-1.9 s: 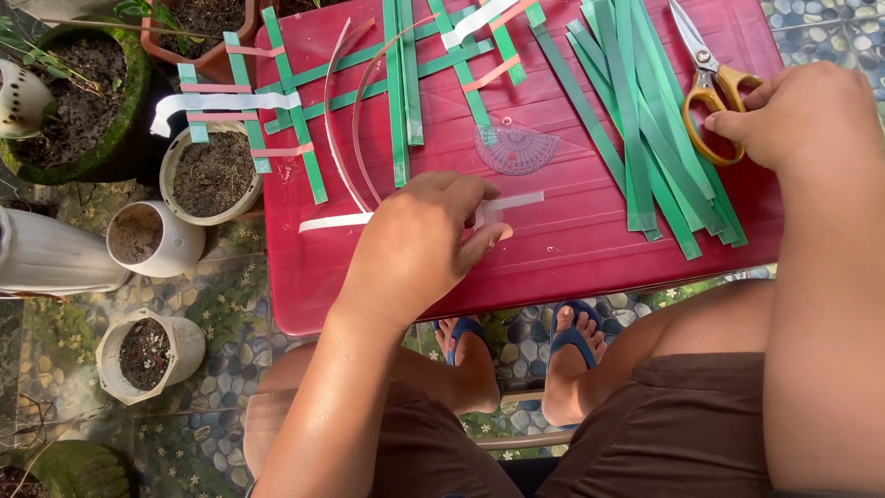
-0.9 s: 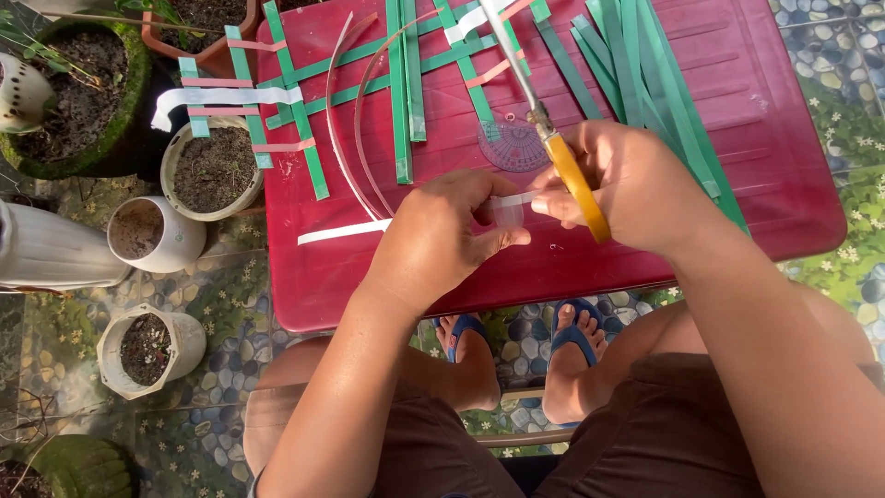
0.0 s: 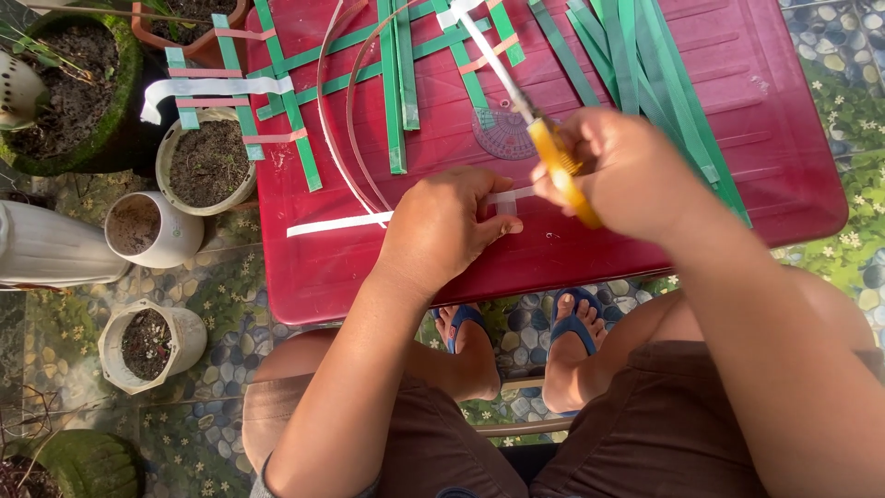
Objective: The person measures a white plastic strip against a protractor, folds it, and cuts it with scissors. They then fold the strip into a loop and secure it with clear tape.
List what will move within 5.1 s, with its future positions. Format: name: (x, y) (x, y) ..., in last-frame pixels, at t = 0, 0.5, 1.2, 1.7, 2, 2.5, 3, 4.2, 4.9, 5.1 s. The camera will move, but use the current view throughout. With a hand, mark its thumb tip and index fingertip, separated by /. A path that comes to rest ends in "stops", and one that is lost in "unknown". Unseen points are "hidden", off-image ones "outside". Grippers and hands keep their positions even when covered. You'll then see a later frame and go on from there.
yellow-handled scissors: (536, 125) (649, 149) (614, 184) (597, 187) (595, 186) (616, 177) (720, 79) stops
white plastic strip: (418, 213) (414, 212) (410, 214) (415, 213) (414, 213) (410, 214) (410, 215) (428, 199) (525, 278) (563, 285)
clear tape roll: (503, 208) (495, 205) (492, 206) (496, 209) (497, 208) (499, 208) (497, 205) (562, 165) (576, 158) (576, 158)
left hand: (515, 225)/(507, 187) (513, 219)/(494, 201) (508, 218)/(490, 195) (514, 222)/(496, 199) (516, 221)/(497, 198) (517, 222)/(501, 201) (516, 217)/(494, 198) (497, 174)/(493, 139) (490, 158)/(523, 139) (470, 152)/(518, 135)
right hand: (538, 190)/(555, 152) (657, 178)/(702, 179) (650, 202)/(655, 185) (640, 202)/(640, 183) (641, 198)/(642, 184) (652, 196)/(669, 183) (725, 111)/(762, 125) (564, 184)/(570, 184) (497, 192)/(503, 218) (500, 193)/(507, 224)

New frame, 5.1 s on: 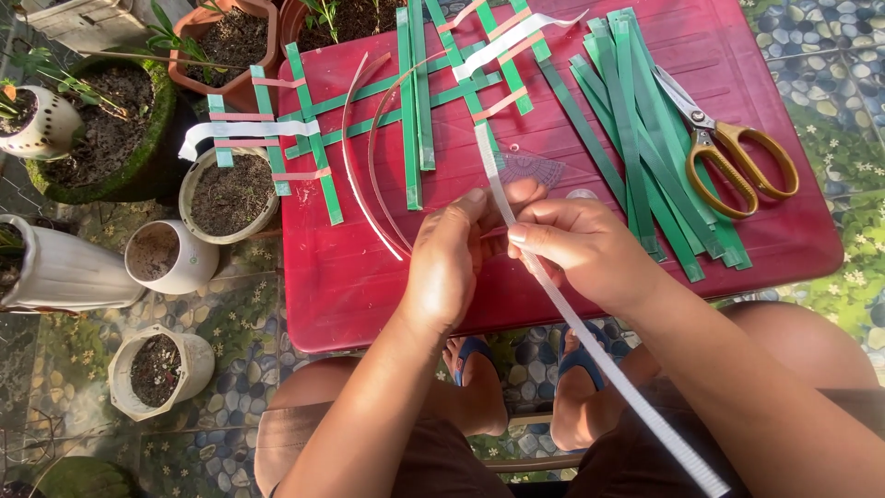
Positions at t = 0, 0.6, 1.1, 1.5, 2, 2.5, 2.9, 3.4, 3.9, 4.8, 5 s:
white plastic strip: (570, 318) (554, 313) (565, 313) (563, 323) (564, 322) (562, 266) (571, 168) (489, 128) (529, 140) (490, 94) (478, 92)
left hand: (484, 194)/(527, 179) (503, 197)/(516, 201) (497, 188)/(525, 190) (507, 192)/(517, 203) (504, 189)/(513, 201) (525, 197)/(526, 201) (550, 251)/(556, 257) (502, 207)/(512, 190) (535, 220)/(527, 188) (496, 207)/(496, 177) (490, 202)/(488, 174)
right hand: (510, 231)/(517, 260) (517, 239)/(516, 266) (517, 234)/(517, 260) (514, 239)/(512, 267) (515, 237)/(508, 265) (530, 203)/(527, 223) (589, 143)/(576, 147) (544, 209)/(533, 188) (533, 206)/(535, 201) (584, 166)/(583, 152) (536, 179)/(551, 160)

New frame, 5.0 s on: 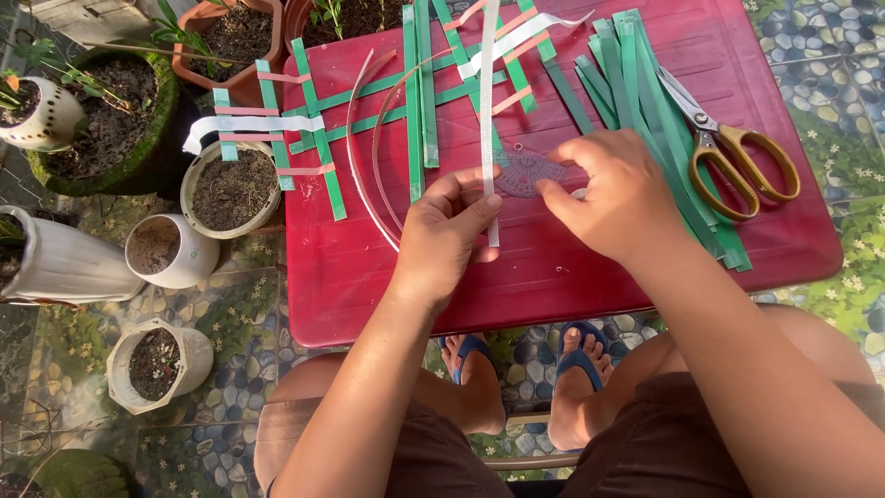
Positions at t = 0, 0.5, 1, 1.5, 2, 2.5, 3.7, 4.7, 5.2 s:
white plastic strip: (487, 90) (624, 275) (544, 273) (510, 268) (501, 263) (507, 261) (516, 266) (516, 280) (500, 262)
clear plastic protractor: (527, 173) (527, 173) (527, 173) (528, 172) (523, 168) (576, 192) (555, 180) (552, 194) (506, 161)
left hand: (497, 200)/(495, 172) (517, 212)/(515, 196) (506, 212)/(522, 194) (496, 208)/(488, 183) (491, 202)/(496, 185) (503, 199)/(504, 185) (515, 204)/(520, 195) (535, 227)/(531, 217) (497, 195)/(489, 186)
right hand: (542, 178)/(558, 159) (600, 151)/(582, 157) (512, 244)/(514, 253) (529, 175)/(542, 152) (528, 180)/(528, 161) (574, 172)/(544, 189) (547, 185)/(550, 172) (568, 167)/(574, 154) (610, 372)/(627, 370)

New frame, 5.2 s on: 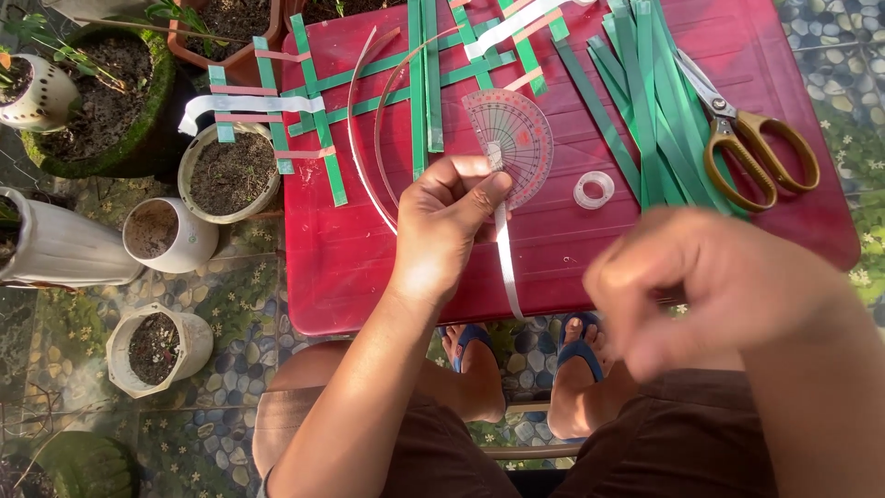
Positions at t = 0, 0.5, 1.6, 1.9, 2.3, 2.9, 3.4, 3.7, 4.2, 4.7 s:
white plastic strip: (505, 252) (521, 258) (532, 258) stops
clear plastic protractor: (514, 145) (546, 162) (572, 145) (563, 152) (564, 150) (564, 152) stops
left hand: (503, 182)/(495, 172) (527, 202)/(518, 189) (530, 195)/(531, 172) (527, 194)/(529, 170) (527, 194)/(528, 174) (530, 197)/(530, 179) stops
right hand: (626, 373)/(642, 369) (597, 151)/(579, 132) (564, 166)/(561, 163) (558, 173)/(555, 169) (557, 173)/(552, 164) (560, 171)/(555, 163) (557, 175)/(552, 169) stops

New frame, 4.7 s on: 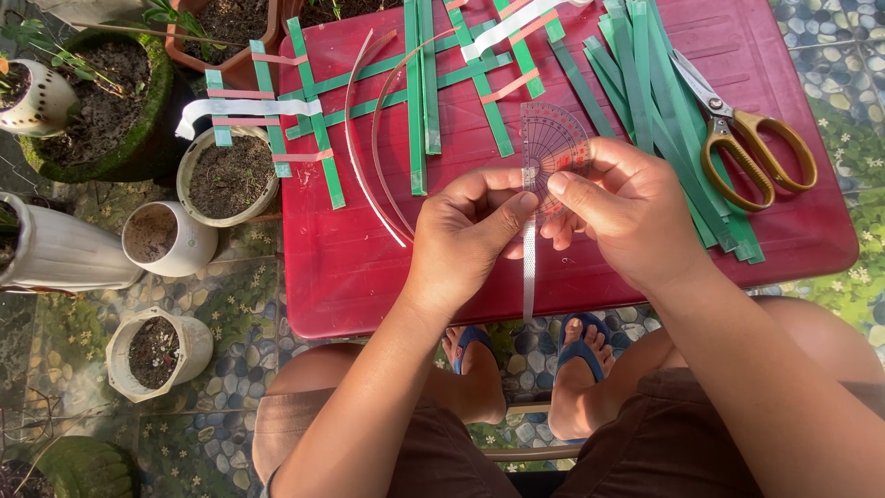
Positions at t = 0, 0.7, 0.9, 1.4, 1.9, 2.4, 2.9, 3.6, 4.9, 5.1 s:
white plastic strip: (530, 260) (529, 259) (529, 259) (518, 255) (507, 276) (493, 283) (471, 291) (486, 299) (493, 334) (494, 339)
clear tape roll: hidden hidden hidden (586, 193) (580, 189) (573, 185) (567, 180) (531, 191) (545, 199) (548, 193)
clear plastic protractor: (555, 162) (553, 163) (553, 164) (534, 157) (536, 178) (519, 246) stops
left hand: (530, 202)/(531, 178) (529, 200)/(530, 181) (526, 200)/(529, 182) (513, 193)/(512, 177) (513, 207)/(512, 201) (468, 172)/(484, 171) (504, 184)/(499, 199) (539, 195)/(529, 170) (539, 189)/(535, 175) (541, 190)/(537, 183)
right hand: (551, 181)/(546, 173) (549, 181)/(547, 175) (549, 182)/(545, 174) (604, 142)/(581, 138) (556, 188)/(561, 166) (563, 176)/(578, 155) (577, 192)/(577, 196) (549, 217)/(547, 160) (526, 232)/(538, 172) (528, 231)/(542, 165)

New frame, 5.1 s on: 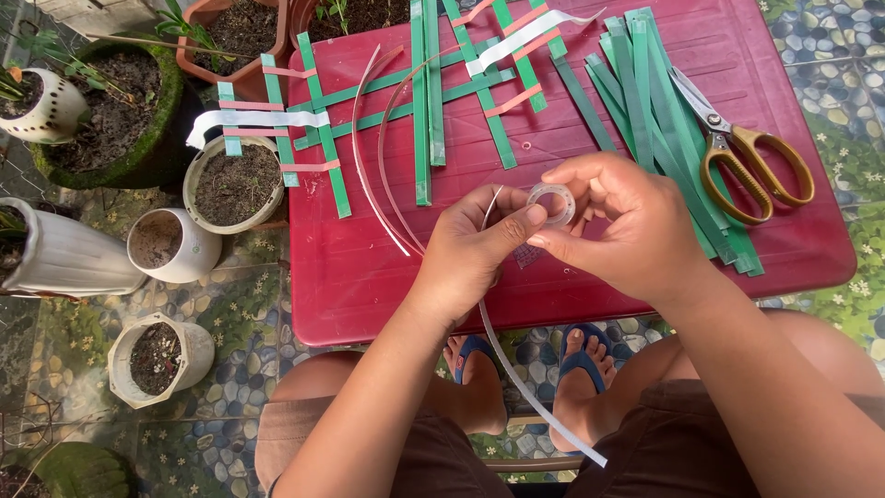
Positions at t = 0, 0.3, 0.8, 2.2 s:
clear tape roll: (550, 206) (535, 215) (543, 215) (530, 214)

